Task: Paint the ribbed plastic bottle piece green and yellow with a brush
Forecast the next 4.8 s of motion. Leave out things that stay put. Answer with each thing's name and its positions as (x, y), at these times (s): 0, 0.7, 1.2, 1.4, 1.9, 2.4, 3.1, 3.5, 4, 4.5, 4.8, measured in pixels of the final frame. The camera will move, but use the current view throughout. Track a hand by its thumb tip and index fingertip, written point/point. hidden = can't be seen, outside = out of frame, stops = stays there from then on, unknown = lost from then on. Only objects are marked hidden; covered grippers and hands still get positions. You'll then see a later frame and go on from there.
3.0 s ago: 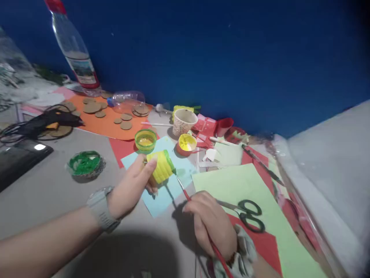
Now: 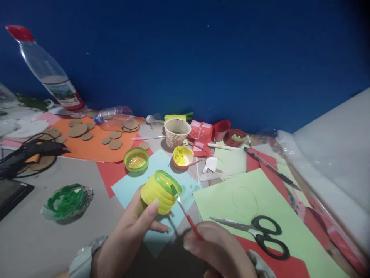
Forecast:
yellow and green ribbed bottle piece: (160, 192) (159, 194) (158, 197) (158, 194) (157, 196) (157, 195) (156, 193) (155, 190) (154, 190) (152, 191) (151, 188)
red-handled paintbrush: (198, 233) (203, 248) (212, 267) (214, 261) (211, 261) (213, 264) (213, 261) (213, 262) (216, 265) stops
left hand: (161, 197)/(163, 191) (160, 198)/(163, 193) (155, 198)/(163, 198) (157, 199)/(164, 196) (154, 197)/(163, 200) (154, 197)/(162, 192) (151, 194)/(162, 193) (150, 192)/(161, 198) (149, 191)/(162, 194) (148, 191)/(160, 196) (144, 187)/(161, 191)
right hand: (207, 267)/(188, 243) (208, 277)/(185, 251) outside/(187, 251) (213, 276)/(186, 250) (211, 274)/(186, 251) (211, 267)/(187, 248) (211, 264)/(186, 249) (211, 264)/(186, 253) (208, 257)/(187, 250) (207, 253)/(187, 250) (209, 250)/(189, 249)

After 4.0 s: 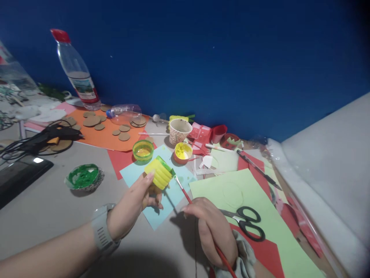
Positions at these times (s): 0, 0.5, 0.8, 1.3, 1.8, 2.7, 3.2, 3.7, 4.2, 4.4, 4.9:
yellow and green ribbed bottle piece: (159, 173) (158, 173) (157, 171) (162, 177) (168, 183) (165, 182) (164, 179) (165, 179) (160, 177) (155, 171) (163, 177)
red-handled paintbrush: (204, 224) (203, 224) (205, 225) (213, 224) (210, 226) (206, 231) (207, 230) (207, 231) (206, 230) (209, 227) (207, 230)
left hand: (155, 172)/(165, 177) (154, 172)/(163, 179) (152, 169)/(164, 175) (157, 172)/(167, 180) (162, 181)/(171, 187) (159, 180)/(169, 188) (157, 175)/(167, 186) (159, 174)/(169, 185) (151, 170)/(167, 180) (148, 167)/(166, 175) (152, 171)/(170, 180)
right hand: (199, 220)/(183, 214) (198, 218)/(184, 215) (200, 217)/(185, 215) (214, 236)/(205, 220) unknown

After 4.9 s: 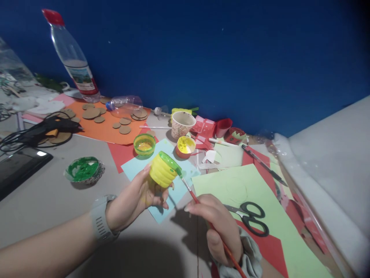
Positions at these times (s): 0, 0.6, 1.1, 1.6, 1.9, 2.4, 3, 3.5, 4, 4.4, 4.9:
red-handled paintbrush: (212, 224) (212, 224) (212, 221) (211, 230) (213, 228) (207, 230) (204, 229) (205, 228) (207, 230) (216, 233) (214, 232)
left hand: (153, 164)/(172, 173) (164, 173)/(165, 171) (161, 169)/(163, 165) (158, 167)/(170, 167) (160, 167)/(170, 167) (159, 168)/(170, 176) (159, 168)/(169, 176) (158, 165)/(167, 174) (157, 166)/(170, 171) (156, 163)/(170, 162) (154, 163)/(168, 163)
right hand: (209, 237)/(189, 209) (217, 245)/(192, 214) (215, 237)/(193, 211) (221, 256)/(195, 220) (215, 238)/(196, 216) (200, 230)/(187, 219) (197, 225)/(184, 217) (201, 226)/(187, 216) (204, 224)/(188, 216) (206, 225)/(190, 215) (203, 221)/(197, 215)

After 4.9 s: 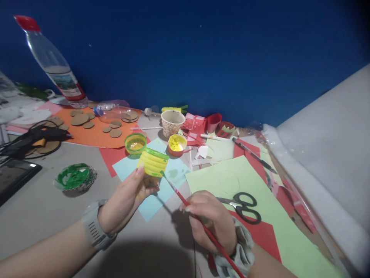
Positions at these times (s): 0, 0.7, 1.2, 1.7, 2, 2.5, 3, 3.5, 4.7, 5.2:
red-handled paintbrush: (202, 224) (196, 225) (195, 226) (197, 223) (195, 224) (195, 221) (195, 223) (197, 224) (190, 219) (191, 220)
left hand: (144, 163)/(159, 162) (147, 163)/(162, 163) (145, 162)/(161, 161) (141, 161)/(156, 160) (146, 164)/(157, 171) (144, 162)/(156, 165) (143, 164)/(154, 169) (144, 163)/(157, 166) stops
right hand: (193, 215)/(185, 210) (184, 214)/(174, 210) (184, 214)/(174, 211) (189, 213)/(179, 209) (187, 212)/(176, 210) (190, 212)/(181, 211) (188, 215)/(178, 213) (190, 213)/(180, 212) (189, 214)/(177, 210) (189, 214)/(177, 212)

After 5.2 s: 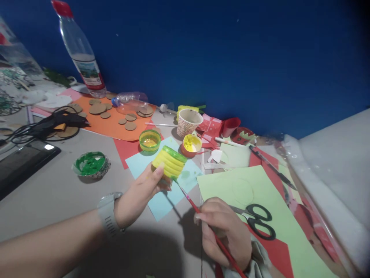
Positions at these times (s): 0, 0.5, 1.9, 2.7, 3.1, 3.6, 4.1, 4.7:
red-handled paintbrush: (209, 227) (210, 228) (217, 232) (222, 230) (219, 233) stops
right hand: (205, 220)/(197, 216) (204, 219)/(197, 217) (204, 228)/(196, 214) (206, 215)/(198, 210) (204, 219)/(196, 214) (205, 214)/(198, 211) (206, 215)/(199, 211) (203, 218)/(196, 211)

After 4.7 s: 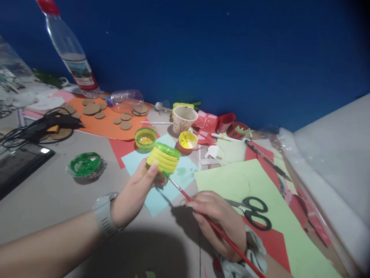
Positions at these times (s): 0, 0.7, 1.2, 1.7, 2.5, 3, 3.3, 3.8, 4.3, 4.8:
yellow and green ribbed bottle piece: (164, 158) (162, 157) (162, 159) (163, 158) (174, 165) (174, 165) (173, 164) (173, 164) stops
red-handled paintbrush: (214, 225) (221, 224) (226, 228) (217, 227) (256, 215) (258, 215) (256, 214) (256, 212) stops
left hand: (157, 161)/(163, 166) (157, 161)/(163, 165) (156, 160)/(164, 166) (154, 160)/(166, 163) (167, 164)/(179, 163) (167, 162)/(179, 165) (163, 162)/(178, 162) (162, 162)/(179, 163) (162, 161)/(179, 163) (159, 159)/(176, 163)
right hand: (198, 212)/(190, 205) (208, 214)/(200, 204) (208, 215)/(199, 207) (199, 218)/(197, 210) (216, 193)/(217, 199) (215, 190)/(215, 195) (214, 188)/(214, 195) (217, 188)/(215, 194) stops

